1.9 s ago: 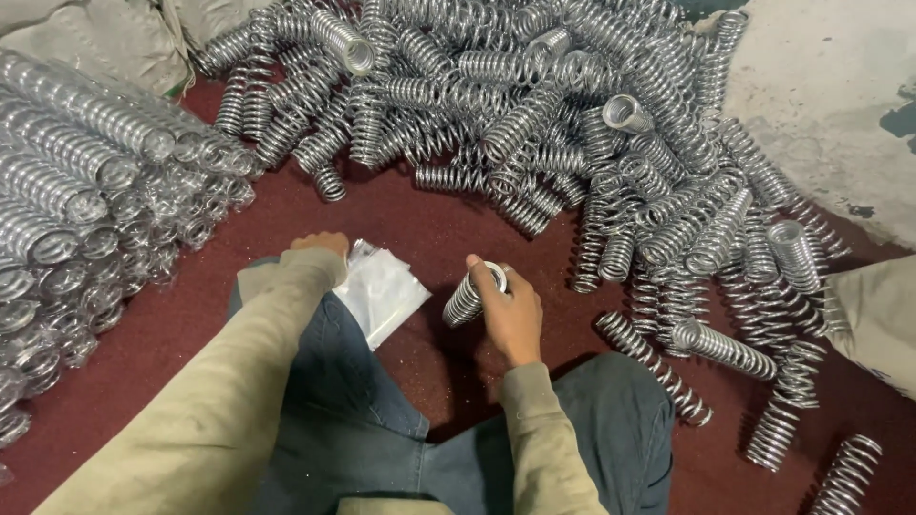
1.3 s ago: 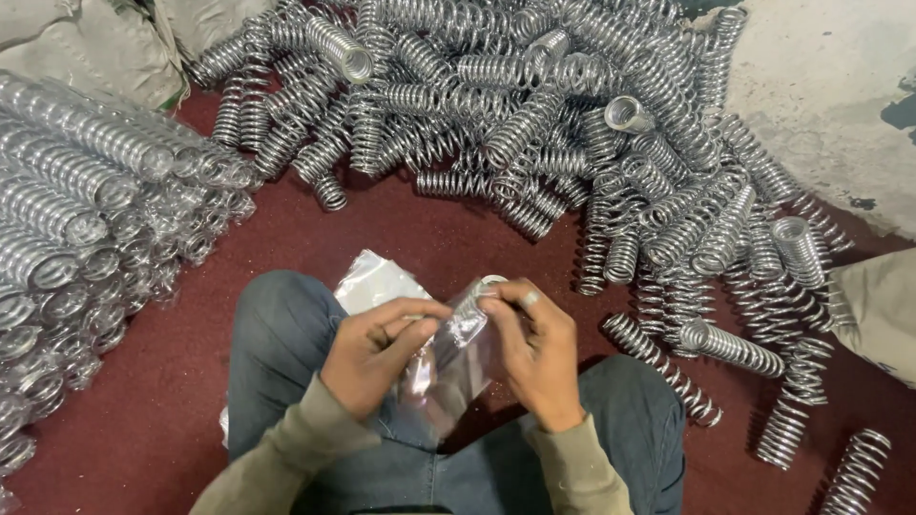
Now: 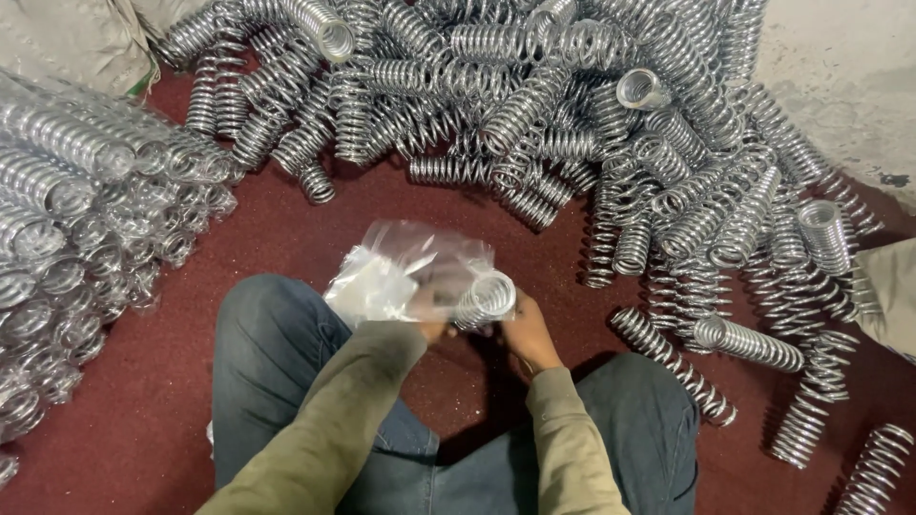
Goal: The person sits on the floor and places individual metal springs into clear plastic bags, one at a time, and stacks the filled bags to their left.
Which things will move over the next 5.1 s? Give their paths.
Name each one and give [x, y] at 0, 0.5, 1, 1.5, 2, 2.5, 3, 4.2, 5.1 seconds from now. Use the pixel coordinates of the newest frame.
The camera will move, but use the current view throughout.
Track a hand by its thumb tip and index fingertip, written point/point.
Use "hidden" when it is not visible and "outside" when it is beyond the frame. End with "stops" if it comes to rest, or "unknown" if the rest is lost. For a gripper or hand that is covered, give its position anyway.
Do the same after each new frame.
metal coil spring: [484, 302] [482, 315] [483, 315] [485, 309] [492, 278] [468, 425] [435, 444] hidden hidden
clear plastic bag: [437, 272] [487, 300] [484, 301] [488, 306] [495, 258] [476, 396] [472, 427] hidden hidden
metal coil spring: [601, 240] [601, 240] [601, 240] [601, 240] [601, 240] [601, 240] [601, 240] [588, 235] [544, 282]
left hand: [444, 310]/[445, 300] [443, 317]/[445, 320] [446, 315]/[447, 324] [441, 318]/[438, 306] [486, 336]/[461, 302] [509, 392]/[513, 360] [518, 444]/[517, 406] unknown
right hand: [481, 299]/[486, 295] [486, 314]/[482, 302] [486, 310]/[483, 300] [487, 322]/[491, 307] [467, 366]/[485, 318] [481, 393]/[476, 385] [495, 423]/[487, 358] [561, 306]/[570, 284] [508, 349]/[504, 320]

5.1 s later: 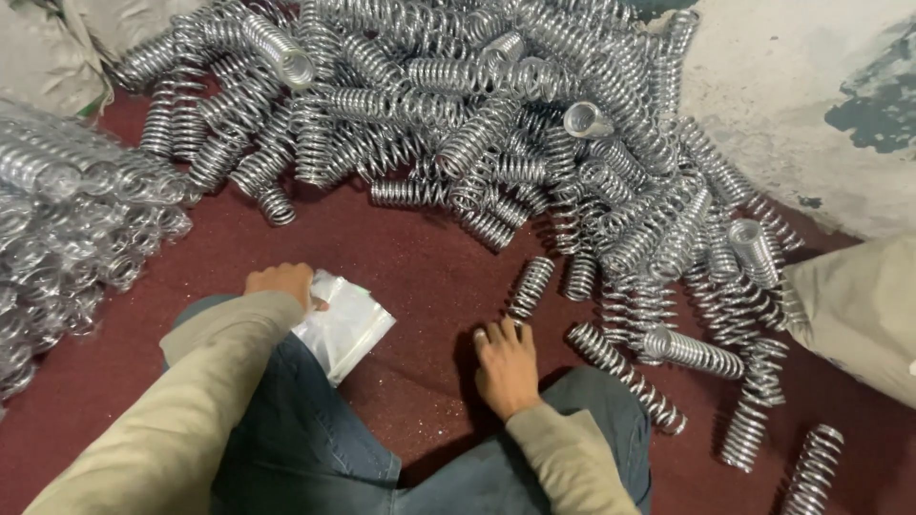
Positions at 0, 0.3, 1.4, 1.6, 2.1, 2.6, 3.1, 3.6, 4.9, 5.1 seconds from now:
metal coil spring: [525, 298] [512, 312] [462, 331] [462, 331] [462, 331] [468, 332] [472, 310] [463, 430] hidden hidden
clear plastic bag: [341, 323] [353, 313] [438, 458] [440, 474] [469, 405] [479, 303] [476, 291] [465, 427] hidden hidden
metal coil spring: [563, 193] [563, 193] [563, 193] [563, 193] [563, 193] [563, 193] [563, 193] [563, 193] [563, 193] [574, 226]
left hand: [325, 297]/[311, 286] [307, 284]/[308, 280] [458, 402]/[480, 393] [471, 417]/[476, 415] [458, 302]/[460, 318] [431, 334]/[424, 330] [471, 371]/[455, 340] [491, 393]/[502, 387] unknown
right hand: [492, 363]/[487, 334] [472, 363]/[496, 329] [501, 381]/[501, 383] [497, 393]/[504, 402] [499, 312]/[495, 318] [476, 347]/[479, 331] [454, 398]/[469, 352] [469, 412]/[472, 408] [489, 400]/[476, 372] [565, 286]/[576, 253]

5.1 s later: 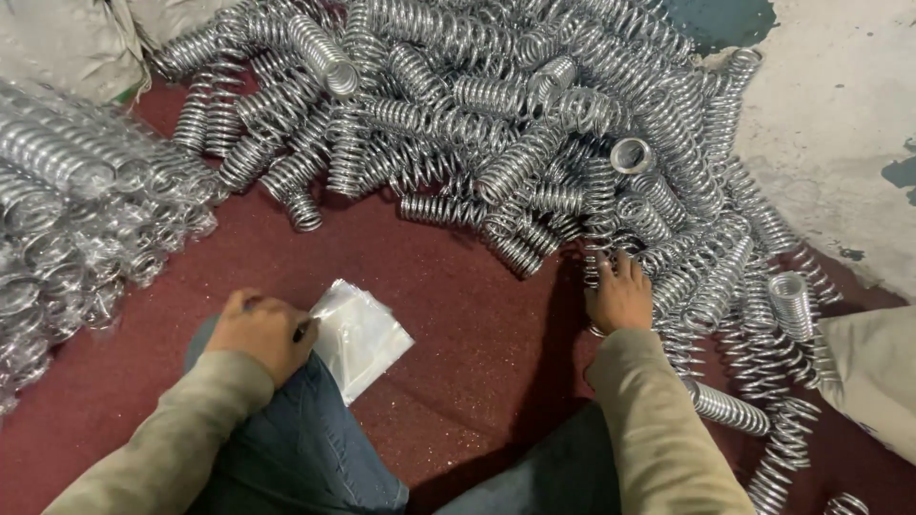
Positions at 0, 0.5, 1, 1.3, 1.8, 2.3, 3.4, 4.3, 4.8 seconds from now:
metal coil spring: [600, 236] [545, 339] [649, 353] [826, 436] [554, 303] [459, 354] [472, 361] [467, 362] [480, 317]
clear plastic bag: [358, 338] [368, 344] [373, 339] [374, 343] [375, 339] [354, 317] outside [479, 347] [493, 310]
left hand: [312, 319]/[307, 300] [334, 322]/[318, 313] [347, 315]/[335, 295] [347, 318]/[341, 305] [361, 299]/[343, 296] [327, 256]/[323, 247] [442, 394]/[450, 408] [433, 350]/[430, 348] [470, 382]/[453, 355]
right hand: [581, 294]/[594, 263] [480, 381]/[525, 359] [608, 367]/[622, 367] [686, 340]/[762, 383] [536, 347]/[563, 329] [442, 315]/[487, 296] [483, 419]/[482, 430] [472, 360]/[472, 342] [450, 415]/[469, 367]

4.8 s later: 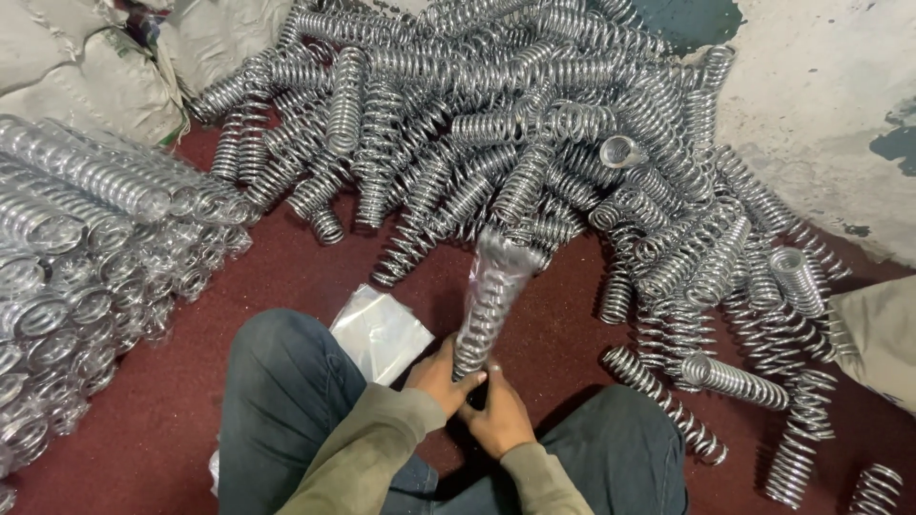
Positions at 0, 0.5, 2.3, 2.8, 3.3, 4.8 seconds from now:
metal coil spring: [487, 312] [473, 408] hidden hidden hidden hidden
clear plastic bag: [494, 298] [473, 408] hidden hidden hidden hidden
metal coil spring: [417, 217] [417, 217] [422, 214] [431, 226] [491, 344] [486, 339]
clear plastic bag: hidden [394, 332] [394, 332] [394, 332] [380, 327] [453, 428]
left hand: [481, 373]/[463, 350] [495, 396]/[509, 380] [389, 286]/[383, 249] [417, 258]/[427, 257] [375, 311]/[349, 285] [463, 347]/[466, 371]
right hand: [463, 406]/[479, 360] [474, 412]/[469, 407] unknown

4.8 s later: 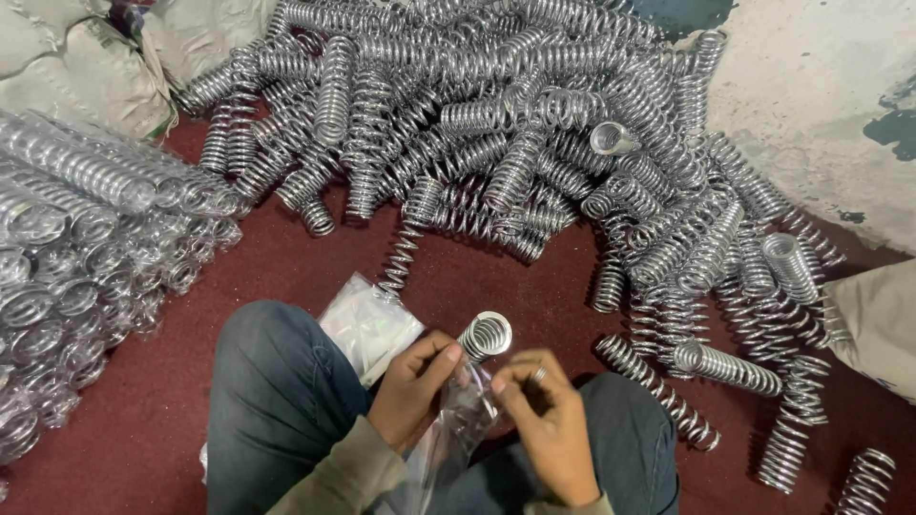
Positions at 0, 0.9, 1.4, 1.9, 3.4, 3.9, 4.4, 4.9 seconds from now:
metal coil spring: [482, 339] [479, 343] [469, 348] [478, 419] hidden hidden hidden hidden
clear plastic bag: [451, 429] [473, 336] [469, 344] [479, 419] hidden hidden hidden hidden
metal coil spring: [408, 237] [408, 237] [408, 237] [408, 237] [425, 305] [447, 332] [464, 348] [464, 348]
clear plastic bag: hidden hidden hidden [374, 326] [371, 324] [360, 273] [391, 489] [464, 473]
left hand: [459, 348]/[462, 371] [439, 362]/[442, 318] [483, 397]/[457, 346] [518, 413]/[517, 424] [363, 299]/[346, 295] [358, 239]/[361, 218] [409, 446]/[408, 435] [479, 449]/[479, 421]
right hand: [497, 380]/[494, 386] [494, 358]/[496, 324] [469, 410]/[482, 353] [514, 418]/[525, 375] [404, 271]/[444, 286] [420, 291]/[449, 286] [435, 467]/[440, 406] [482, 432]/[488, 438]

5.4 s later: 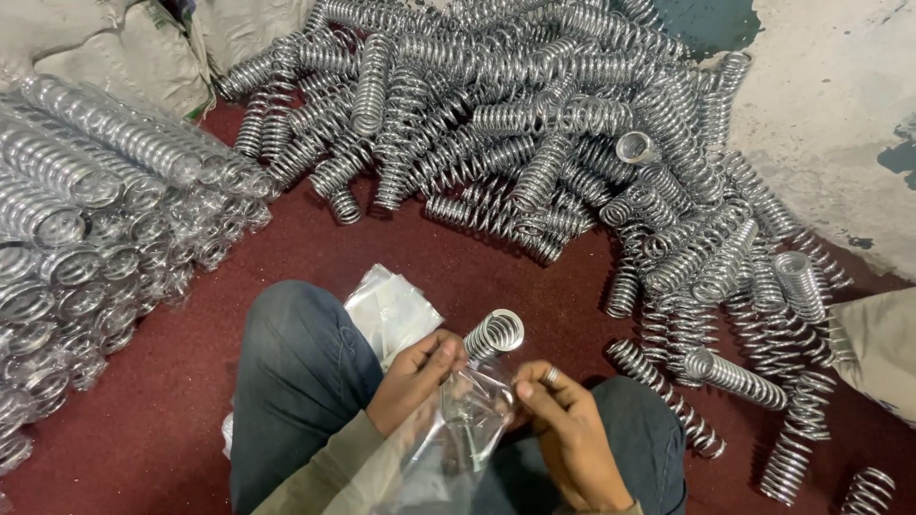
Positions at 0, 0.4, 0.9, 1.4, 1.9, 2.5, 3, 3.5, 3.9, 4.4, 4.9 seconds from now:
metal coil spring: [491, 336] [491, 336] [488, 347] [490, 348] [478, 361] [500, 431] outside hidden hidden hidden hidden
clear plastic bag: [455, 436] [512, 394] [489, 357] [499, 345] [477, 362] [503, 434] outside hidden hidden hidden hidden
metal coil spring: [542, 170] [542, 170] [542, 170] [542, 170] [542, 170] [542, 170] [542, 170] [542, 170] [576, 194] [548, 345] [498, 342]
left hand: [451, 344]/[462, 363] [475, 359]/[474, 329] [463, 380]/[457, 345] [485, 375]/[479, 338] [487, 428]/[466, 366] [526, 464]/[508, 408] [91, 359]/outside unknown
right hand: [517, 384]/[512, 387] [508, 299]/[505, 304] [491, 311]/[490, 301] [497, 384]/[494, 367] [519, 373]/[504, 356] [536, 437]/[510, 407] [363, 484]/[355, 411] [494, 253]/[514, 242] [557, 209]/[576, 202] [510, 353]/[527, 330] [464, 360]/[486, 330]

